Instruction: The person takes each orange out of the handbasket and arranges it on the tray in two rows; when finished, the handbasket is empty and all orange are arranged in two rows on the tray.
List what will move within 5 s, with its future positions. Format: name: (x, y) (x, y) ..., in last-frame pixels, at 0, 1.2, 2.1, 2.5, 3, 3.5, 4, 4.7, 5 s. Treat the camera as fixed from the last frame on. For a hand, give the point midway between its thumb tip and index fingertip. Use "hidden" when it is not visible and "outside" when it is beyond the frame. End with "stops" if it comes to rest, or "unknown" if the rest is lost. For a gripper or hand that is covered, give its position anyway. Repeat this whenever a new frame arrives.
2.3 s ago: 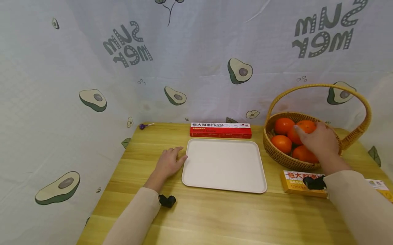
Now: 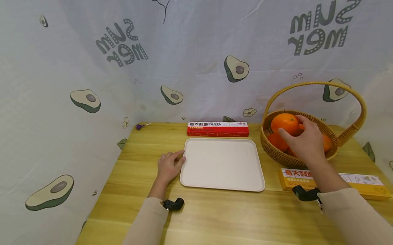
orange: (284, 125) (220, 136) (194, 141) stops
right hand: (298, 122) (227, 135) (201, 140) (198, 139) (198, 139) (203, 135) (216, 132) (266, 132) (284, 138)

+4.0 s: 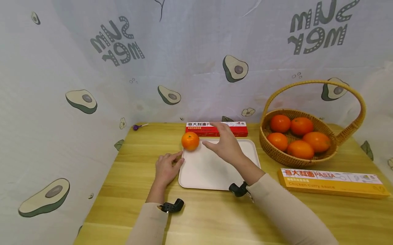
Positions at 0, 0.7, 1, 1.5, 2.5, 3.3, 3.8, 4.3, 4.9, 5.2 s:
orange: (300, 150) (300, 150) (300, 150) (300, 150) (298, 148) (299, 148) (302, 142) (288, 137) (256, 145) (241, 149)
right hand: (213, 133) (265, 134) (283, 139) (301, 145) (300, 152) (302, 151) (310, 139) (300, 131) (267, 140) (251, 143)

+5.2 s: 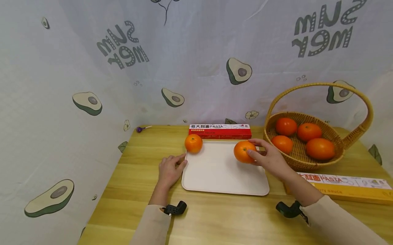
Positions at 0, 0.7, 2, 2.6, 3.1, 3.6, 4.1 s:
orange: (245, 152) (226, 149) (220, 144) stops
right hand: (255, 146) (235, 142) (229, 137) (237, 133) (260, 138) (282, 137) (289, 137)

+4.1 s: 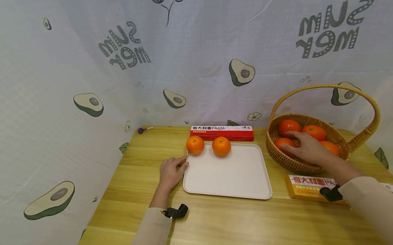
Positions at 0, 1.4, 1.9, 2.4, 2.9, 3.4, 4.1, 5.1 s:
orange: (285, 146) (285, 146) (287, 142) (289, 140) (282, 139) (265, 144) (251, 151) (251, 147)
right hand: (292, 140) (290, 144) (293, 140) (296, 137) (285, 138) (269, 139) (257, 148) (258, 145)

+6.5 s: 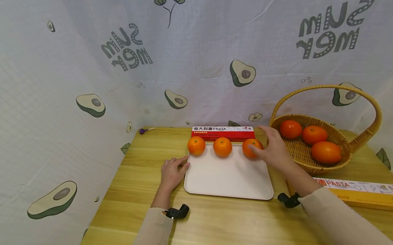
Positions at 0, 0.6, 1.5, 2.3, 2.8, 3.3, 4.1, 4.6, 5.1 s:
orange: (326, 152) (326, 152) (321, 150) (321, 150) (321, 150) (321, 150) (312, 148) (299, 142) (278, 147)
right hand: (262, 138) (295, 144) (324, 151) (326, 151) (327, 150) (328, 150) (316, 148) (305, 142) (281, 147)

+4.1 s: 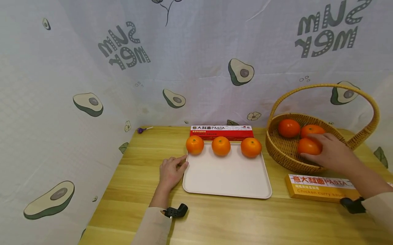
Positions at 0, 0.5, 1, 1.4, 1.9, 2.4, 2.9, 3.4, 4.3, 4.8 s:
orange: (310, 147) (297, 141) (276, 146) (251, 154) (229, 165) (211, 172) (197, 178) (192, 179) stops
right hand: (314, 146) (304, 141) (280, 146) (254, 153) (231, 163) (213, 172) (200, 179) (196, 179) (197, 179) (216, 167)

